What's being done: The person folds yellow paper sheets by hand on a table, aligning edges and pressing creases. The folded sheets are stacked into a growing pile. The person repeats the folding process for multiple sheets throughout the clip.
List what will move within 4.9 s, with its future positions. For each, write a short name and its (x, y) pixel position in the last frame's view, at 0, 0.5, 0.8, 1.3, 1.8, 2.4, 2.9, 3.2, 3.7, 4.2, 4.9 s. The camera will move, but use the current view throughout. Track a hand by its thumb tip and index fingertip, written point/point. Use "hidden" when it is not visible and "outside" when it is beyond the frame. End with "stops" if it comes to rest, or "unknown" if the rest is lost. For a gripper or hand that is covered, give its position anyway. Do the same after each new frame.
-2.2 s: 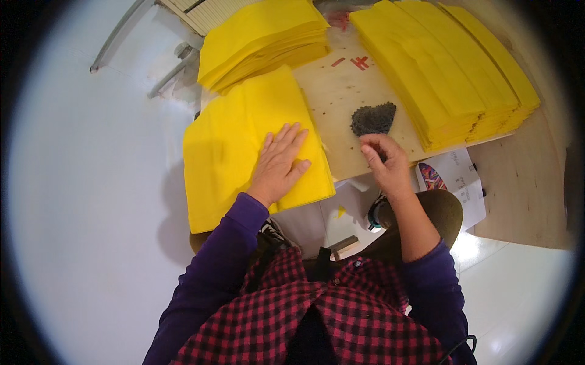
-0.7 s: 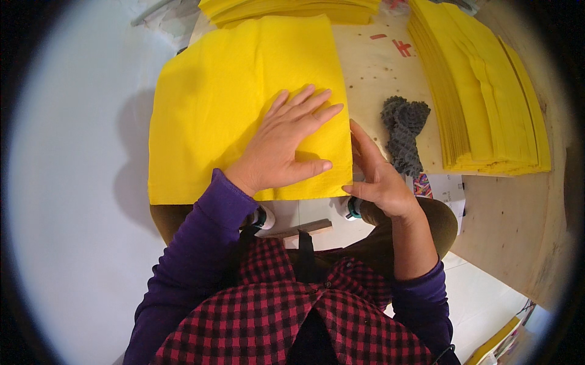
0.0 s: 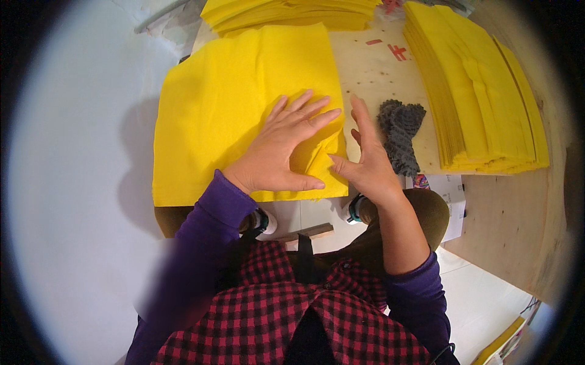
left hand: (324, 187)/(337, 112) (317, 175)/(334, 111) (325, 175)/(329, 105) (319, 160)/(329, 107) (304, 202)/(308, 139) (291, 164)/(299, 129) (294, 169)/(301, 130) (293, 169)/(298, 128) (293, 166)/(298, 128) (292, 165)/(301, 129) (293, 168)/(302, 131)
right hand: (327, 161)/(354, 99) (341, 156)/(360, 103) (337, 155)/(348, 103) (334, 163)/(329, 152) (329, 158)/(328, 148) (349, 160)/(352, 145) (340, 178)/(341, 167) (389, 131)/(394, 120) (394, 119)/(397, 120) (342, 180)/(344, 170) (342, 169)/(347, 168)

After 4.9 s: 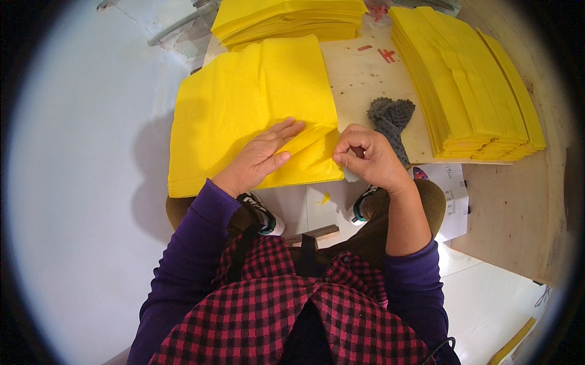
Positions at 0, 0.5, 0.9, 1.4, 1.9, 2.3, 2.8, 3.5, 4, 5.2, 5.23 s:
left hand: (292, 157)/(301, 127) (295, 187)/(306, 135) (289, 176)/(303, 133) (288, 167)/(301, 127) (291, 167)/(300, 128) (288, 163)/(299, 129) (285, 158)/(295, 129) (290, 176)/(304, 137) (286, 162)/(304, 133) stops
right hand: (337, 158)/(341, 158) (327, 146)/(332, 145) (324, 138)/(326, 135) (343, 149)/(331, 111) (337, 150)/(330, 102) (341, 141)/(334, 106) (330, 143)/(329, 98) (333, 147)/(319, 139) (344, 141)/(346, 132) (332, 162)/(337, 156) (332, 161)/(337, 156)

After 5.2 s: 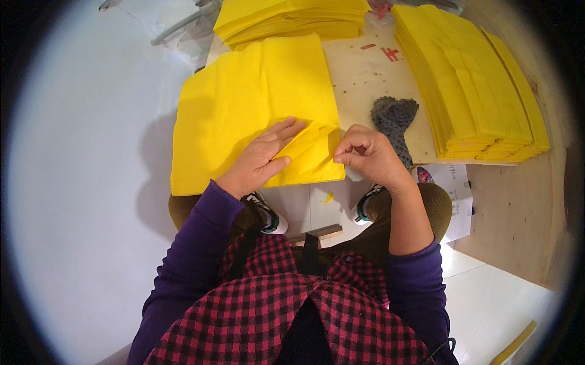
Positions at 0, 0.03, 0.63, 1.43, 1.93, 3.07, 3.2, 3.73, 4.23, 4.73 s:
left hand: (288, 161)/(302, 128) (288, 161)/(302, 128) (295, 166)/(304, 131) (293, 185)/(308, 136) (296, 188)/(307, 137) (292, 177)/(304, 135) (290, 172)/(301, 133) (290, 166)/(302, 133) stops
right hand: (334, 161)/(339, 155) (335, 160)/(339, 155) (334, 152)/(339, 151) (329, 144)/(333, 142) (333, 148)/(336, 147) (328, 143)/(330, 138) (336, 136)/(336, 129) (339, 161)/(334, 151) (334, 162)/(335, 154) (337, 166)/(336, 158)

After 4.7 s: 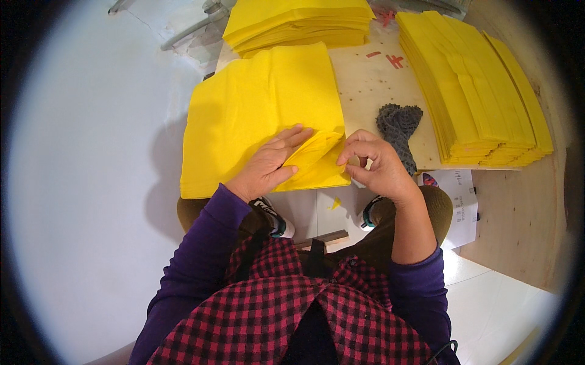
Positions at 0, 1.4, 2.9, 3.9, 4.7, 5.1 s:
left hand: (296, 170)/(312, 140) (303, 188)/(313, 143) (293, 174)/(311, 139) (301, 186)/(313, 139) (295, 174)/(311, 132) (288, 176)/(305, 139)
right hand: (343, 171)/(342, 163) (337, 174)/(339, 163) (342, 174)/(343, 165) (328, 150)/(335, 145) (335, 158)/(322, 137) (336, 156)/(329, 146)

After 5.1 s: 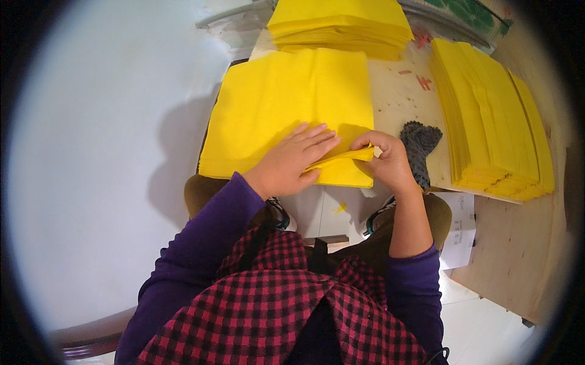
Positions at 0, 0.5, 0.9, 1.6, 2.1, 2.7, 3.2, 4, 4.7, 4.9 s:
bunch of yellow paper sheets: (292, 111) (288, 113) (288, 112) (277, 115) (276, 114) (280, 110) stops
left hand: (312, 170)/(335, 138) (260, 168)/(284, 146) (259, 167)/(284, 147) (217, 157)/(212, 131) (224, 153)/(218, 122) (221, 144)/(226, 136) (210, 122)/(216, 125) (209, 126)/(214, 130) (209, 130)/(210, 140) (211, 134)/(208, 146)
right hand: (359, 160)/(356, 149) (367, 160)/(364, 151) (368, 159)/(365, 150) (378, 164)/(373, 153) (373, 166)/(370, 153) (380, 141)/(382, 138) (388, 116)/(384, 118) (378, 115)/(378, 118) stops

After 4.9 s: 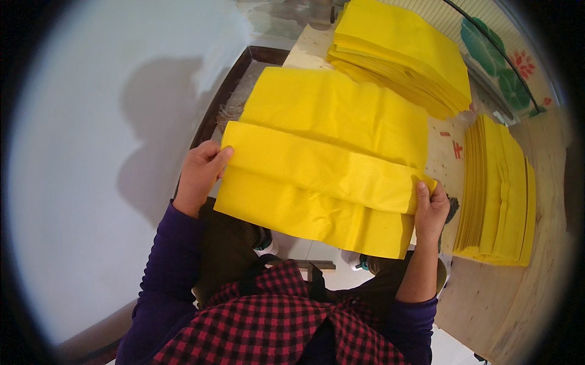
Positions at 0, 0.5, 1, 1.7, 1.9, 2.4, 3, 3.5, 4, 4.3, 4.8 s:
left hand: (230, 150)/(223, 164) (229, 150)/(227, 164) (233, 146)/(229, 161) (240, 147)/(228, 154) (242, 146)/(231, 152) (244, 143)/(235, 149) (239, 143)/(229, 144) (370, 185)/(369, 150) (293, 150)/(276, 118) unknown
right hand: (421, 182)/(418, 179) (423, 191)/(432, 180) (422, 192)/(430, 181) (421, 191)/(428, 178) (414, 192)/(428, 169) (311, 186)/(334, 146) unknown

